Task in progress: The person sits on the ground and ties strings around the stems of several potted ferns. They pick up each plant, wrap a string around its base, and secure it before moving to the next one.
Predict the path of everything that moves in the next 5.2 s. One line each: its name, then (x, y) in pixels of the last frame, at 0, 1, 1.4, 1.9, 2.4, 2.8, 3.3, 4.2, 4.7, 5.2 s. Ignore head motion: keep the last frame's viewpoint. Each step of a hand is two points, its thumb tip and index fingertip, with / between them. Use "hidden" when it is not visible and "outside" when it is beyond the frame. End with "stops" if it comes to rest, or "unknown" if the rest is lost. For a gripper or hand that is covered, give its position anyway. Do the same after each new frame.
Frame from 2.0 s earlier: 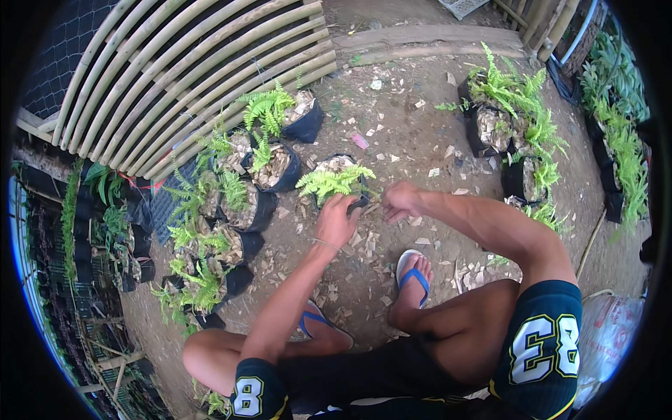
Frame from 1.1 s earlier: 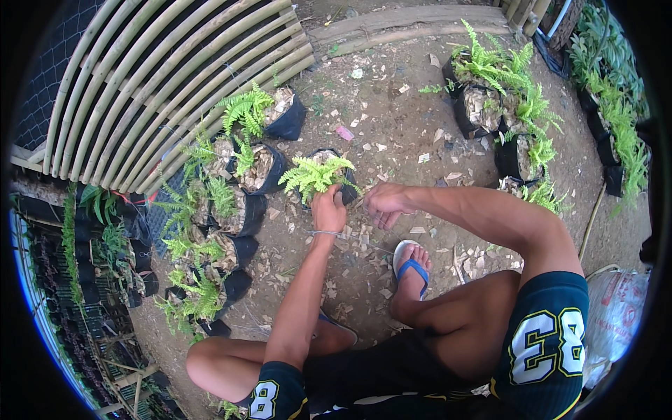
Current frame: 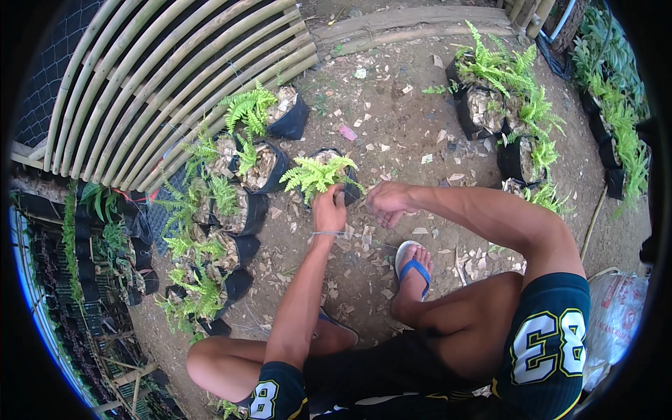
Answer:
thin wire hanger: (362, 199) (353, 196) (353, 190) (354, 189) (400, 195) (401, 194) (400, 193) (358, 168) (341, 169) (329, 142)
left hand: (340, 193)/(340, 187) (345, 199)/(342, 195) (345, 196)/(341, 198) (344, 193)/(339, 192) (348, 201)/(345, 193) (352, 202)/(344, 194) (352, 202)/(346, 197) (347, 204)/(348, 199) (348, 204)/(345, 199) (329, 199)/(329, 198)
right hand: (373, 212)/(369, 211) (351, 200)/(353, 202) (350, 197)/(351, 196) (351, 199)/(352, 199) (356, 198)/(359, 200) (355, 196)/(359, 198) (358, 195)/(362, 197) (353, 195)/(349, 196) (335, 191)/(332, 187) (321, 132)/(337, 143)

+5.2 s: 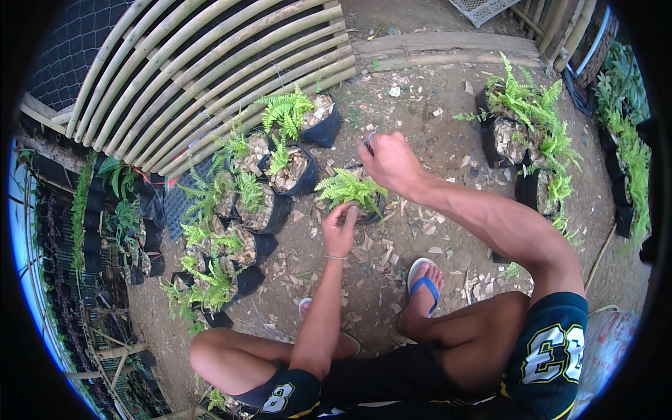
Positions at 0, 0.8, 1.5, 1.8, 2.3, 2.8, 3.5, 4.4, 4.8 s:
small fern in black grow bag: (354, 193) (353, 198) (354, 194) (360, 192) (380, 179) (382, 177) (357, 197) stops
thin wire hanger: (365, 155) (335, 159) (331, 166) (328, 166) hidden hidden hidden (381, 237) (387, 239)
left hand: (355, 210)/(355, 209) (324, 207)/(324, 204) (328, 204)/(329, 200) (338, 209)/(337, 203) (362, 214)/(363, 209) (365, 211)/(369, 207) (352, 227)/(353, 221) (376, 238)/(381, 232) (378, 240)/(382, 234)
right hand: (360, 145)/(373, 157) (346, 168)/(359, 162) (380, 196)/(384, 192) (389, 184)/(387, 181) (408, 166)/(405, 159) (405, 167)/(401, 156) (391, 170)/(398, 174) (382, 225)/(380, 231) (381, 230)/(379, 231)

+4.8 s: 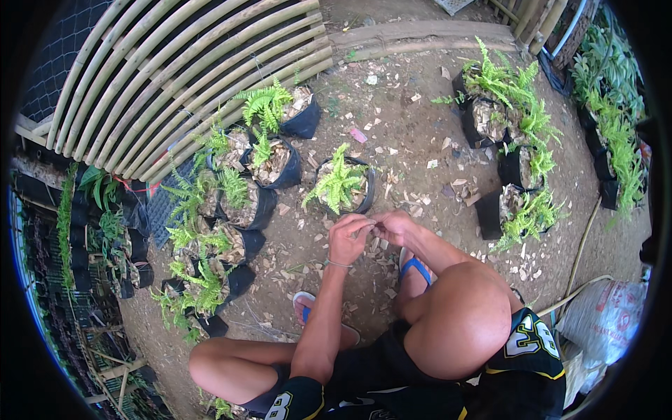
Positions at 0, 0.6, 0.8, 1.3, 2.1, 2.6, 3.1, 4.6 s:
thin wire hanger: (375, 224) (362, 218) (359, 218) (357, 215) stops
left hand: (367, 226)/(370, 219) (355, 218)/(353, 208) (353, 215)/(352, 209) (348, 211)/(346, 205) (347, 212)/(347, 206) (346, 211)/(344, 206) (349, 207)/(345, 208) (354, 219)/(349, 208)
right hand: (368, 216)/(366, 218) (368, 218)/(369, 217) (367, 218)/(366, 216) (357, 216)/(358, 216) (355, 217)/(354, 217) (356, 211)/(361, 208) (356, 216)/(365, 211) (369, 222)/(358, 218)

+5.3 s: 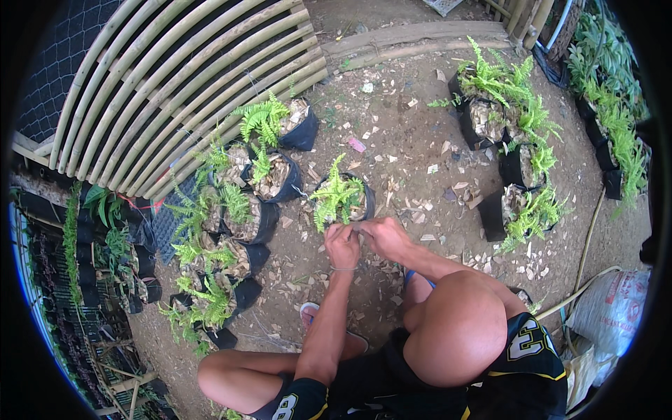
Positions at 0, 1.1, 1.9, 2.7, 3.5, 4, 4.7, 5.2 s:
small fern in black grow bag: (342, 199) (344, 198) (342, 201) (363, 194) stops
thin wire hanger: (356, 228) (360, 232) (357, 229) (399, 184) (384, 226) (385, 240) (377, 239) (371, 238)
left hand: (354, 231)/(355, 226) (357, 231)/(357, 227) (319, 221)/(316, 223) (349, 219)/(346, 225) (360, 232)/(358, 229) (383, 241)/(383, 237) (366, 236)/(365, 228) (363, 231)/(366, 225)
right hand: (370, 233)/(354, 224) (363, 237)/(358, 229) (367, 233)/(362, 227) (406, 178)/(404, 172) (390, 233)/(394, 231) (388, 235)/(384, 237) (384, 240)/(383, 237) (372, 243)/(371, 239)

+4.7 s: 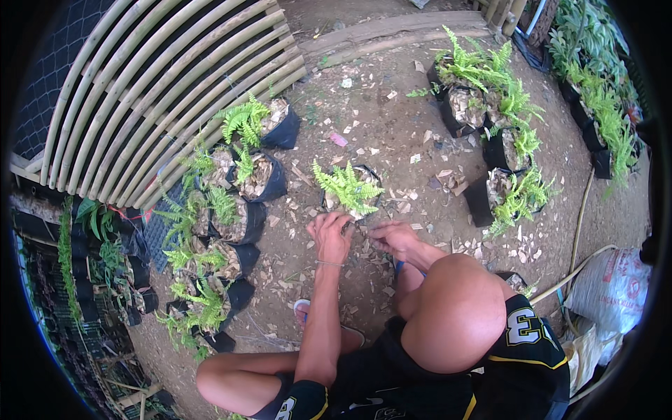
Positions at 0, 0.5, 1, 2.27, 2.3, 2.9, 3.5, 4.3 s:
right hand: (371, 232)/(370, 229) (359, 235)/(358, 232) stops

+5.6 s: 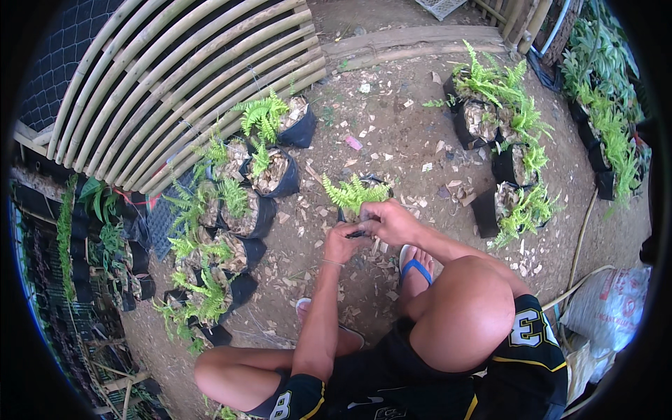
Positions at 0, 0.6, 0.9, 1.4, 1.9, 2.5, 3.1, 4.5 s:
small fern in black grow bag: (361, 198) (361, 201) (363, 201) (363, 202) (363, 205) (364, 216) (320, 212) (205, 350)
thin wire hanger: (363, 225) (369, 227) (373, 224) (375, 223) (380, 196) (378, 190) (324, 163) (196, 331)
left hand: (370, 243)/(367, 228) (371, 241)/(367, 227) (373, 236)/(368, 226) (373, 233)/(369, 231) (381, 234)/(374, 233) (355, 224)/(343, 229) (336, 221)/(356, 218) (383, 221)/(395, 218)
right hand: (364, 226)/(368, 224) (371, 225)/(377, 223) (376, 222)/(380, 220) (374, 223)/(380, 219) (370, 201)/(385, 193) (379, 179)/(406, 181) (323, 146)/(349, 146) (193, 334)/(213, 332)

